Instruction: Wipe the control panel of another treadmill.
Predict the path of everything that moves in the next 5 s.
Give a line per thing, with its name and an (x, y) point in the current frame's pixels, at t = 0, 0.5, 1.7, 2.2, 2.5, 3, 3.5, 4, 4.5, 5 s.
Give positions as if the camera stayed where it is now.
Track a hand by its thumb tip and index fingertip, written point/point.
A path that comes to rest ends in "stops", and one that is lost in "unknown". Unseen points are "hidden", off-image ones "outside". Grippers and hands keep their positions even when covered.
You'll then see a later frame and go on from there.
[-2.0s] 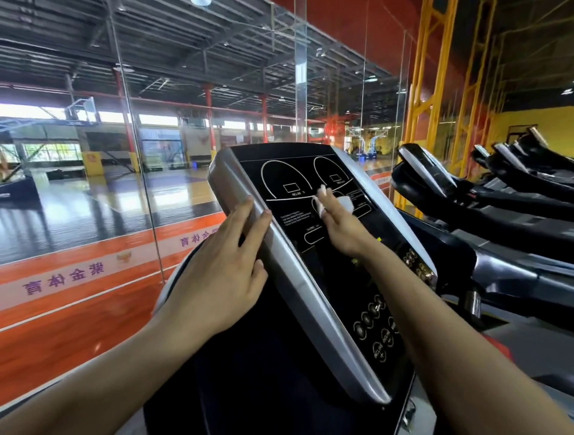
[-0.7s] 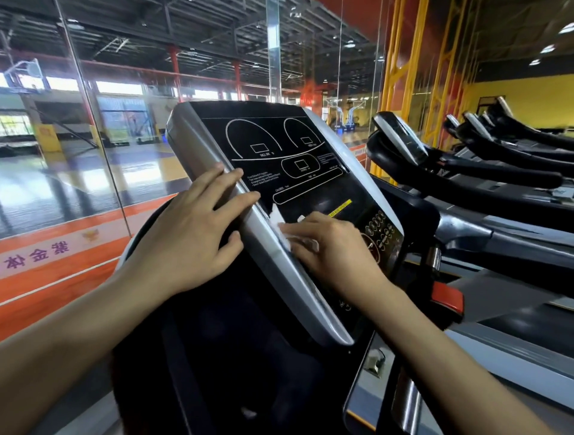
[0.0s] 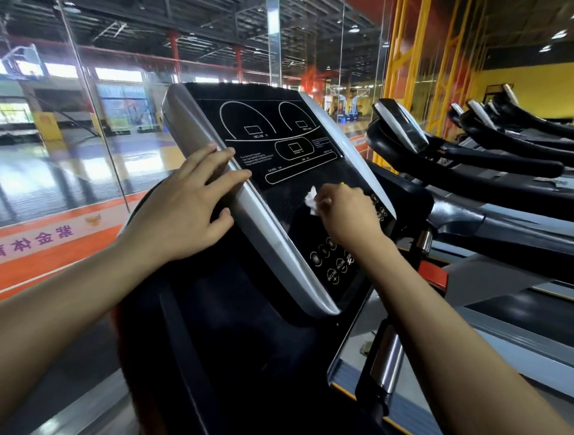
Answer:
white cleaning wipe: (311, 200) (268, 226) (321, 277) (329, 230) (320, 229) (333, 266) (324, 295) (342, 216) (333, 227) (371, 313)
left hand: (228, 209)/(245, 174) (186, 189)/(184, 169) (251, 228)/(272, 221) (264, 266)/(289, 245) (262, 259)/(288, 240) (256, 262)/(283, 243) (262, 272)/(284, 247) (269, 279)/(302, 265) (271, 273)/(291, 245) (278, 277)/(289, 248)
right hand: (325, 206)/(316, 204) (279, 246)/(269, 224) (327, 299)/(315, 270) (332, 246)/(322, 227) (329, 248)/(311, 231) (342, 283)/(327, 259) (333, 311)/(319, 289) (353, 220)/(342, 222) (348, 239)/(335, 219) (391, 320)/(372, 304)

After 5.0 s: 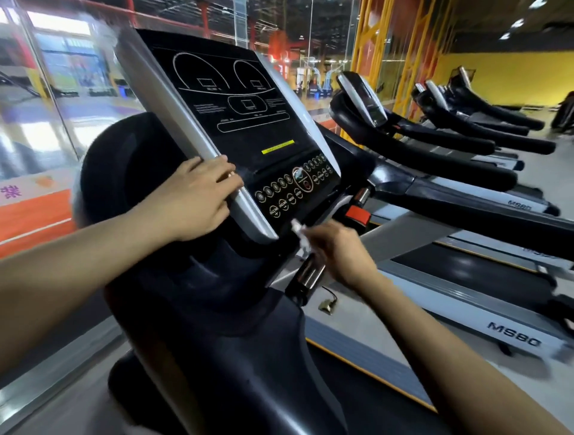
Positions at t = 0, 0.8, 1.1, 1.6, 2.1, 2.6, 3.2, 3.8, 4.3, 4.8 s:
white cleaning wipe: (301, 237) (312, 245) (277, 283) (313, 253) (328, 281) (327, 291) (306, 261) (309, 227) (255, 277) (298, 282)
left hand: (224, 205)/(235, 184) (263, 239)/(274, 222) (263, 239)/(276, 220) (261, 243)/(277, 222) (262, 245)/(276, 226) (263, 243)/(278, 223) (261, 244)/(275, 223) (260, 245)/(275, 224) (256, 238)/(274, 226) (257, 239)/(274, 226)
right hand: (316, 241)/(302, 231) (321, 248)/(311, 246) (290, 289)/(278, 294) (324, 268)/(312, 260) (326, 284)/(332, 273) (336, 294)/(332, 280) (325, 281)/(302, 270) (320, 232)/(316, 240) (271, 278)/(252, 289) (313, 304)/(297, 289)

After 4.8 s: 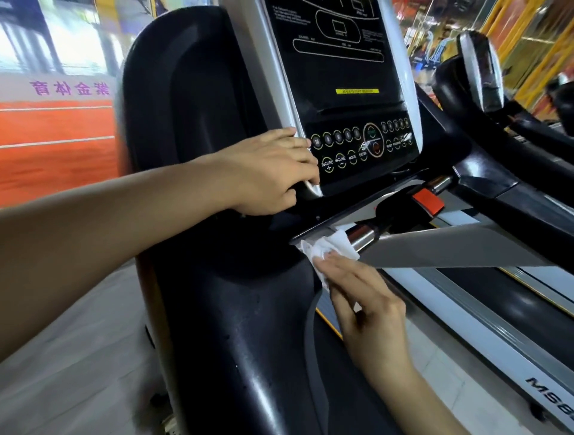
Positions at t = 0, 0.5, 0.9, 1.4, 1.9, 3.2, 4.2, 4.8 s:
white cleaning wipe: (327, 251) (355, 257) (243, 63) (175, 65) (214, 69) (206, 150) (222, 146) (191, 68)
left hand: (297, 187)/(322, 179) (251, 141)/(264, 125) (146, 73)/(136, 40) (139, 69)/(133, 35) (137, 68)/(126, 32) (137, 65)/(128, 34) (134, 63)/(125, 32) (128, 62)/(126, 34)
right hand: (337, 282)/(323, 258) (356, 277)/(346, 257) (259, 85)/(234, 58) (202, 100)/(179, 67) (200, 86)/(220, 52) (207, 176)/(190, 134) (232, 159)/(227, 145) (193, 75)/(182, 70)

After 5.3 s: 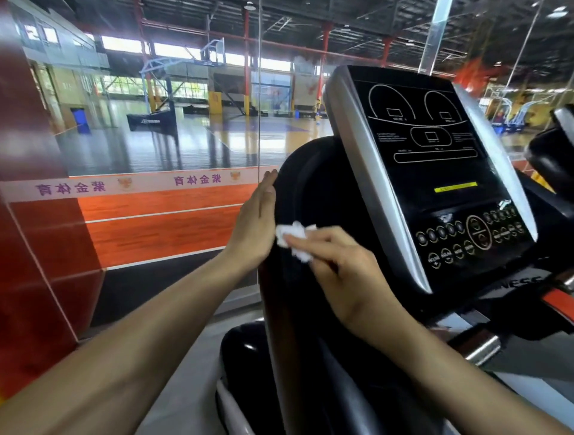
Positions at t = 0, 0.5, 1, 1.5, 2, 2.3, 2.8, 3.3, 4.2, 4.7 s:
white cleaning wipe: (296, 239) (319, 268) (343, 242) (380, 308) (363, 293) (344, 330) (292, 249) (282, 227) hidden hidden
left hand: (269, 188)/(274, 172) (289, 192)/(290, 166) (293, 194)/(293, 170) (289, 192)/(292, 167) (287, 192)/(292, 167) (286, 191)/(292, 166) (261, 200)/(270, 179) (240, 220)/(267, 200) (245, 320)/(256, 274) (252, 331)/(253, 277)
right hand: (311, 257)/(288, 237) (322, 270)/(310, 265) (349, 256)/(354, 235) (386, 322)/(376, 322) (357, 310)/(358, 303) (359, 331)/(356, 352) (301, 275)/(274, 244) (277, 258)/(266, 250) (275, 167)/(283, 159) (270, 164)/(278, 162)

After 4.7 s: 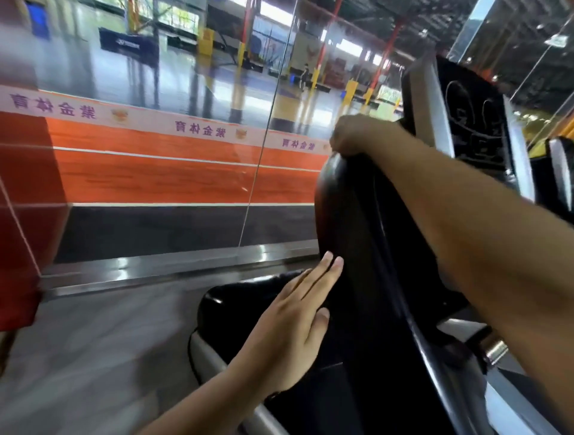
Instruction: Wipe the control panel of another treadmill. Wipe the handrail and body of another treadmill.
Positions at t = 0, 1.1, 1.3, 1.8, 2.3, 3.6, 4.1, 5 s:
white cleaning wipe: hidden (496, 408) (468, 346) (495, 434) (447, 417) outside outside hidden
left hand: (324, 307)/(339, 258) (403, 302)/(408, 305) (403, 302)/(404, 310) (403, 301)/(406, 311) (394, 294)/(410, 294) outside/(473, 420) outside unknown
right hand: (338, 141)/(342, 139) (461, 387)/(462, 368) (465, 347)/(460, 337) outside/(515, 399) outside/(457, 413) outside unknown

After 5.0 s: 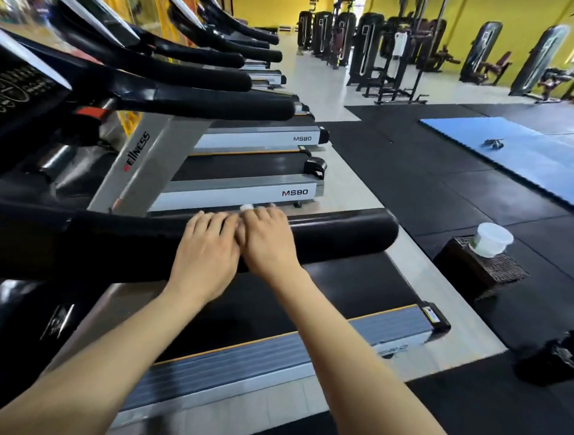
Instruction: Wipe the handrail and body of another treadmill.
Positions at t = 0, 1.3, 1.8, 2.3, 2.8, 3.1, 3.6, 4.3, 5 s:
white cleaning wipe: (247, 209) (232, 234) (95, 234) (182, 247) (262, 254) (258, 252) (251, 249) (344, 202) (257, 211)
left hand: (233, 239)/(227, 221) (146, 237)/(144, 214) (24, 224)/(31, 203) (18, 230)/(30, 205) (38, 228)/(34, 208) (38, 227)/(28, 208) (181, 242)/(188, 211) (255, 227)/(247, 217) (91, 232)/(86, 211)
right hand: (241, 221)/(246, 227) (212, 258)/(221, 232) (64, 262)/(78, 233) (145, 253)/(173, 235) (239, 256)/(267, 249) unknown

